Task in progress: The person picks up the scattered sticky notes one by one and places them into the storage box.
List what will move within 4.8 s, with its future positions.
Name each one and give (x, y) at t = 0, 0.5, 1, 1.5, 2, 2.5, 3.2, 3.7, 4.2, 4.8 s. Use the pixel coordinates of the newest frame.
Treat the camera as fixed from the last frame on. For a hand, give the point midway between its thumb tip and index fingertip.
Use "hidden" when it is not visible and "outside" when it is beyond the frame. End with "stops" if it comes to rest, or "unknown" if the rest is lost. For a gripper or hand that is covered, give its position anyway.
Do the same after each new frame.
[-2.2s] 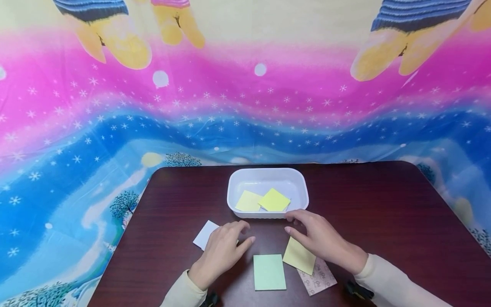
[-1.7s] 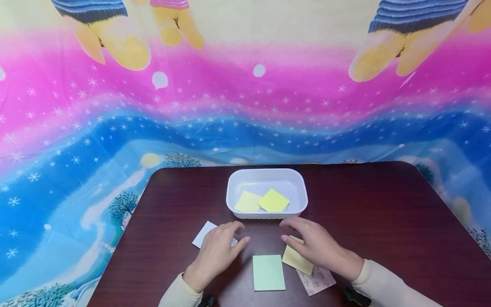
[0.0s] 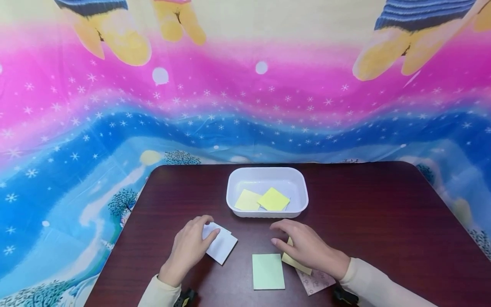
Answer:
pale blue sticky note pad: (222, 246) (222, 246) (221, 245) (216, 240) (208, 234) (204, 229) (202, 218) (203, 217) (205, 214) (210, 212)
left hand: (217, 227) (211, 229) (212, 234) (209, 232) (203, 230) (200, 225) (198, 216) (199, 214) (201, 213) (207, 210)

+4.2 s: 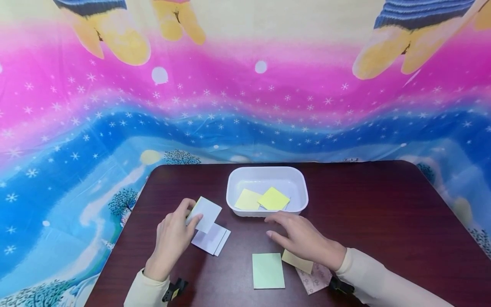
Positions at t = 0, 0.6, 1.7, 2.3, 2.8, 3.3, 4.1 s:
pale blue sticky note pad: (205, 214) (210, 212) (225, 203) (231, 200) (237, 197) (242, 194) (247, 189)
left hand: (201, 212) (207, 209) (223, 200) (228, 197) (233, 195) (237, 192) (243, 186)
right hand: (268, 227) (270, 226) (277, 224) (279, 224) (281, 223) unknown

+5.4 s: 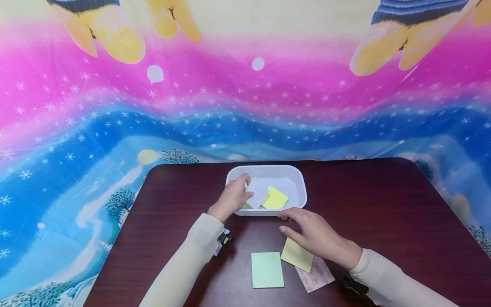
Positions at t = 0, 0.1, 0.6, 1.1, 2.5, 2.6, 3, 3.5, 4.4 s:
left hand: (254, 190) (254, 190) (256, 187) (257, 186) (260, 190) (260, 191) (260, 194) (260, 201) (263, 209)
right hand: (281, 223) (281, 224) (281, 222) (281, 223) (283, 221) (283, 221) (285, 221) (287, 221) (294, 222)

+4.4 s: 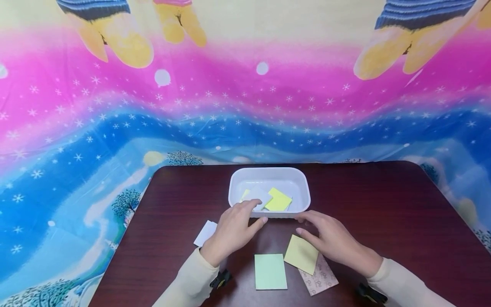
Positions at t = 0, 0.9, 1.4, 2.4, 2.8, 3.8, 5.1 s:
left hand: (266, 211) (269, 218) (272, 223) (277, 230) (280, 235) (286, 245) (286, 247)
right hand: (298, 224) (305, 226) (307, 230) (312, 231) (313, 234) (313, 239) (310, 247)

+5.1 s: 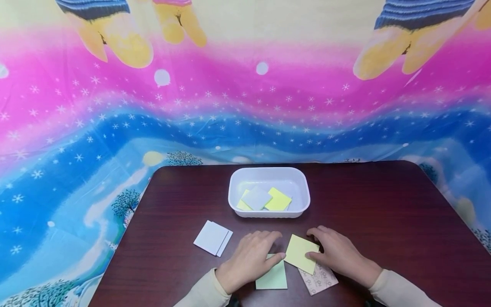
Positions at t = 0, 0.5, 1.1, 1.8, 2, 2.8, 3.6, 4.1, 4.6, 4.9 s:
pale yellow sticky note pad: (302, 254) (302, 254) (303, 254) (303, 251) (303, 251) (304, 248) (306, 241) (306, 239) (305, 234) (304, 231)
left hand: (286, 247) (285, 248) (285, 247) (284, 247) (283, 247) (282, 246) (281, 242) (279, 239) (277, 236) (276, 234)
right hand: (310, 247) (312, 250) (309, 252) (312, 247) (310, 246) (310, 243) (313, 237) (313, 235) (311, 231) (310, 226)

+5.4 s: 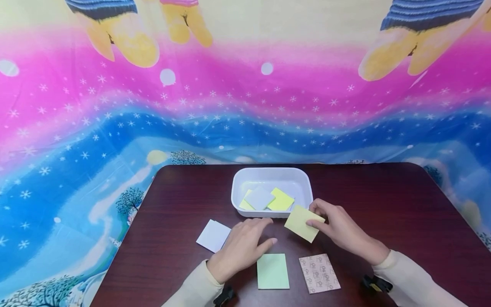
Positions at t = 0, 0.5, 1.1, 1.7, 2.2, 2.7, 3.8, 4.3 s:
pale yellow sticky note pad: (305, 223) (303, 215) (302, 206) (294, 197) (291, 192) (287, 188) (276, 194) (274, 198)
right hand: (312, 220) (310, 212) (308, 204) (300, 193) (297, 189) (293, 185) (284, 191) (284, 195)

